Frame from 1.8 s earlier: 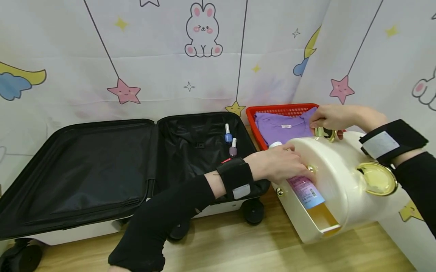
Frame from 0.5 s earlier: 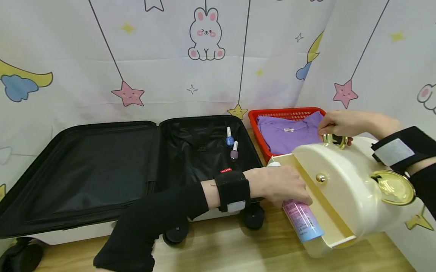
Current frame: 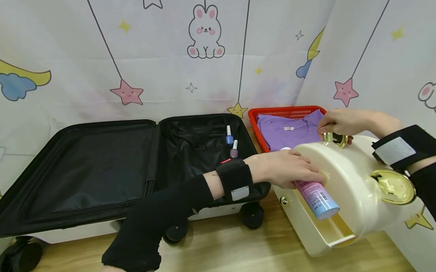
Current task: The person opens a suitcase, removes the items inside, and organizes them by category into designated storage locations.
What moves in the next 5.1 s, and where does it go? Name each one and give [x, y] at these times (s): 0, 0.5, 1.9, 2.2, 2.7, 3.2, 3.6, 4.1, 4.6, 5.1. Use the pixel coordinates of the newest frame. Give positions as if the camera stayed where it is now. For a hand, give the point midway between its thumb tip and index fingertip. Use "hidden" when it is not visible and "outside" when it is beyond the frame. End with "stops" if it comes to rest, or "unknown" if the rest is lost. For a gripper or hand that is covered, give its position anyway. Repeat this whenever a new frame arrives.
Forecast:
pink and blue spray can: [312, 190] [308, 202] hidden hidden hidden hidden hidden hidden hidden hidden
cream rectangular drawer with gold knob: [310, 215] [310, 215] [317, 198] stops
cream rounded drawer with gold knob: hidden hidden [307, 217] [307, 217] [308, 221] [307, 216] [303, 212] [300, 212] stops
left hand: [303, 185] [300, 191] [299, 159] [298, 180] [294, 207] [294, 196] [291, 193] [287, 200] [286, 212] [241, 152]

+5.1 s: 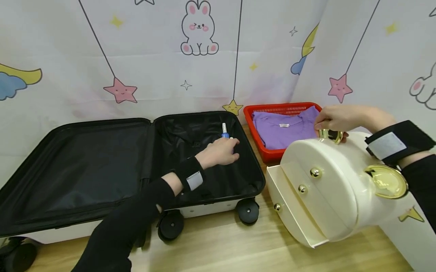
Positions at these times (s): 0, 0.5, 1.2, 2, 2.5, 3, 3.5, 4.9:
purple nail polish bottle: [230, 146] [230, 145] [234, 151] hidden hidden [291, 210] stops
blue nail polish bottle: [225, 133] [225, 133] [225, 133] [225, 133] [225, 133] [225, 133] [225, 133] [266, 157]
left hand: [236, 149] [231, 155] [233, 155] [281, 199] [279, 199] [240, 147] [227, 143] [263, 162]

